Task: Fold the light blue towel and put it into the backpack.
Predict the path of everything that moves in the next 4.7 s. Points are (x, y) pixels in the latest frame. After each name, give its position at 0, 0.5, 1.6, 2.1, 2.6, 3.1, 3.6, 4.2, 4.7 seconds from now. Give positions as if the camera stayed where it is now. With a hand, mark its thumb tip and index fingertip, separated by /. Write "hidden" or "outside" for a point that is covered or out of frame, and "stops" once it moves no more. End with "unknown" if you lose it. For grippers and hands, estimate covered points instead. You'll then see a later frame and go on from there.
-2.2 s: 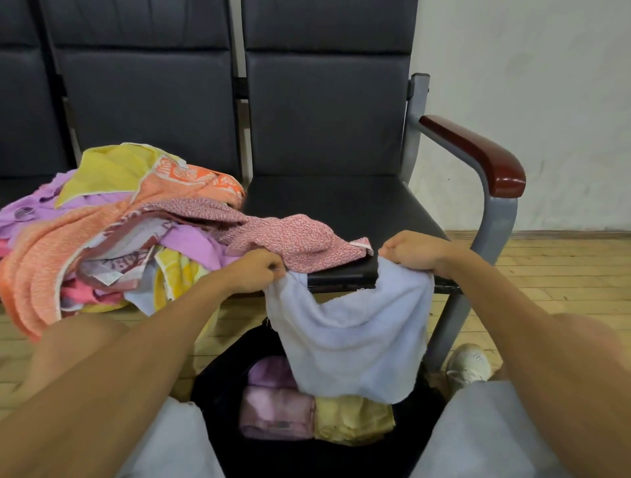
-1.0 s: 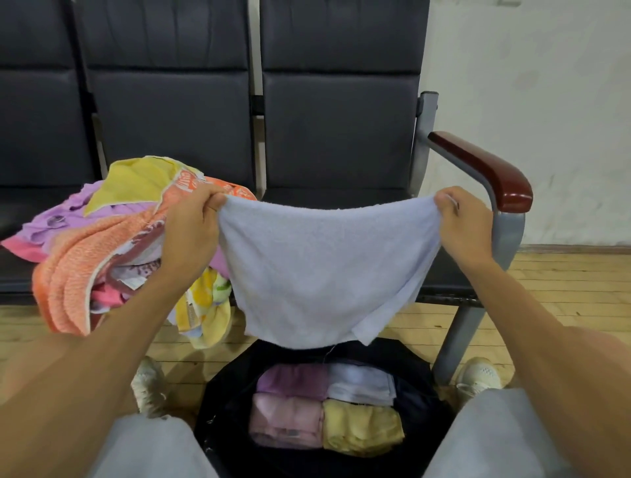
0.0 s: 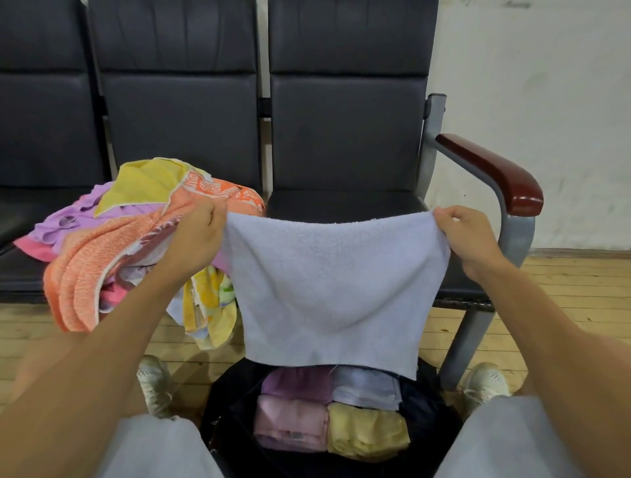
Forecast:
light blue towel: (333, 291) (326, 304) (327, 284) (344, 273) (344, 262) (345, 252) (349, 272) (348, 276) (345, 271)
left hand: (223, 198)/(224, 222) (228, 218)/(232, 217) (219, 197)/(217, 197) (247, 195)/(251, 195) (275, 187)/(275, 189) (271, 197)/(274, 197) (279, 280)/(274, 281) (277, 268)/(260, 273) (273, 218)/(277, 227)
right hand: (437, 207)/(429, 218) (431, 215)/(431, 206) (439, 207)/(441, 209) (440, 189)/(433, 190) (412, 186)/(407, 188) (434, 195)/(429, 196) (430, 258)/(441, 277) (414, 263)/(432, 267) (403, 259)/(405, 264)

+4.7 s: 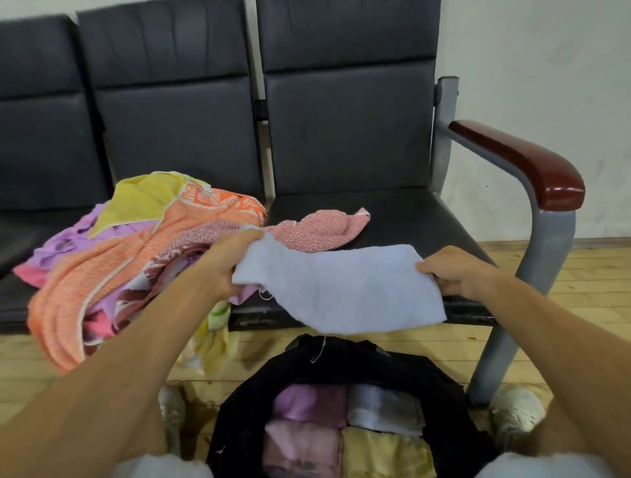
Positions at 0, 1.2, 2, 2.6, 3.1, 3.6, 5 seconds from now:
light blue towel: (347, 286) (370, 292) (325, 284) (336, 313) (330, 313) (324, 304) outside
left hand: (261, 231)/(268, 241) (313, 284)/(328, 277) (291, 268)/(313, 275) (304, 304)/(303, 272) (295, 300)/(282, 293) (291, 285)/(284, 292) outside
right hand: (416, 268)/(418, 273) (386, 269)/(399, 272) (359, 232)/(343, 233) (373, 289)/(368, 269) (363, 308)/(372, 296) (356, 264)/(360, 282) outside

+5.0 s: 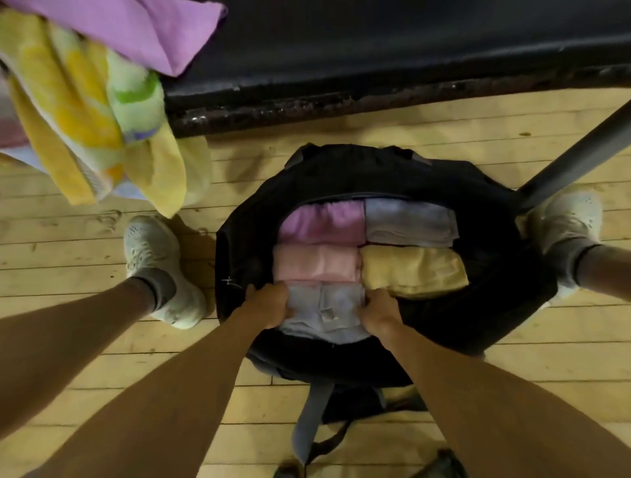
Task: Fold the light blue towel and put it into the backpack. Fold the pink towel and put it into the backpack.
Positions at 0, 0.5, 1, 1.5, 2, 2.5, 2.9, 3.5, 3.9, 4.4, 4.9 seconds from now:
light blue towel: (324, 310) (325, 332) stops
pink speckled towel with leaf border: (10, 113) (10, 113) (10, 113) outside outside (391, 67) (380, 124) (367, 94) (363, 99) (394, 93) (413, 111)
left hand: (292, 308)/(282, 297) (300, 283)/(301, 277) (214, 31)/(241, 46) outside outside outside (375, 0)/(391, 15) (363, 7)/outside outside outside outside/(237, 12)
right hand: (358, 301)/(363, 298) (368, 287)/(366, 289) (301, 92)/(293, 107) outside outside outside (404, 60)/(356, 70) (461, 62)/(519, 85) outside outside outside

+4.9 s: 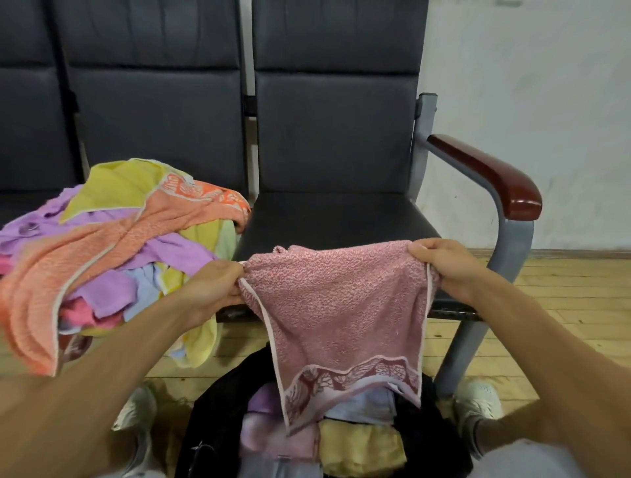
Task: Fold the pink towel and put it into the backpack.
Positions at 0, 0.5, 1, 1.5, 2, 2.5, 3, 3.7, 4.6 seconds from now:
pink speckled towel with leaf border: (340, 317) (320, 301) (318, 312) (329, 306) (326, 321) (324, 323) (331, 354) (329, 305) (329, 313)
left hand: (245, 275)/(261, 281) (235, 232)/(241, 237) (231, 244)/(245, 241) (221, 230)/(220, 231) (242, 272)/(254, 263) (282, 282)/(288, 274) (273, 264)/(289, 274) (225, 240)/(234, 239) (228, 234)/(238, 248)
right hand: (408, 245)/(401, 254) (430, 227)/(422, 221) (422, 256)/(406, 234) (434, 227)/(421, 221) (406, 280)/(403, 257) (370, 280)/(362, 283) (391, 266)/(384, 279) (435, 236)/(433, 237) (436, 235)/(432, 242)

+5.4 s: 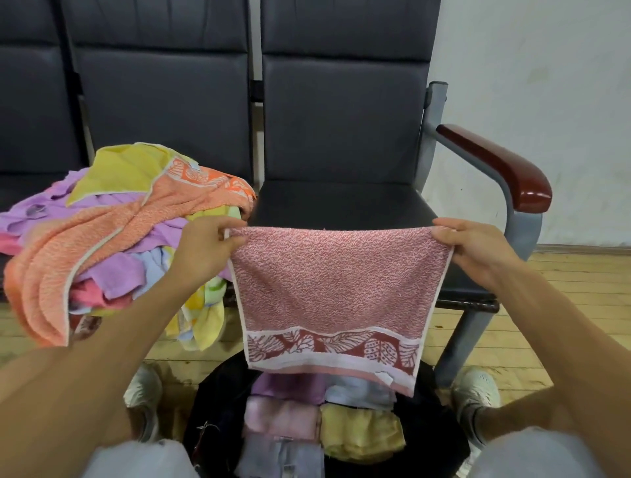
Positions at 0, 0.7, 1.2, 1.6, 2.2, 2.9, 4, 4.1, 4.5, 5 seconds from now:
pink speckled towel with leaf border: (335, 301) (339, 297) (342, 252) (341, 241) (336, 246) (343, 245) (335, 254) (336, 253) (367, 268) (364, 261)
left hand: (244, 236)/(244, 223) (242, 219)/(241, 226) (261, 168)/(265, 173) (269, 184)/(273, 187) (265, 263)/(277, 253) (257, 229)/(266, 226) (275, 206)/(271, 208) (293, 193)/(287, 195) (383, 228)/(386, 226) (344, 239)/(354, 233)
right hand: (432, 232)/(430, 223) (441, 222)/(442, 223) (429, 181)/(420, 184) (424, 181)/(416, 183) (406, 253)/(397, 247) (435, 242)/(426, 239) (395, 267)/(398, 264) (395, 257)/(396, 260) (399, 260)/(396, 257) (397, 229)/(398, 246)

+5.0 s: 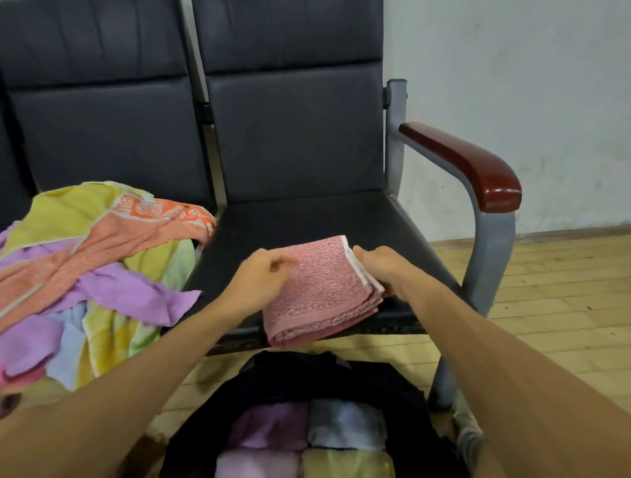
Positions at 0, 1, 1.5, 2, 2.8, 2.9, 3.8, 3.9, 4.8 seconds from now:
pink speckled towel with leaf border: (318, 289) (254, 286) (265, 309) (265, 324) (270, 328) (275, 338) outside outside outside
left hand: (289, 268)/(302, 258) (221, 278)/(236, 283) (231, 304)/(234, 269) (235, 322)/(230, 294) (233, 304)/(263, 303) (250, 344)/(266, 317) outside outside outside
right hand: (352, 248)/(360, 265) (291, 255)/(285, 260) (301, 295)/(299, 265) (306, 317)/(310, 294) (321, 282)/(311, 297) (327, 286)/(319, 303) outside outside outside

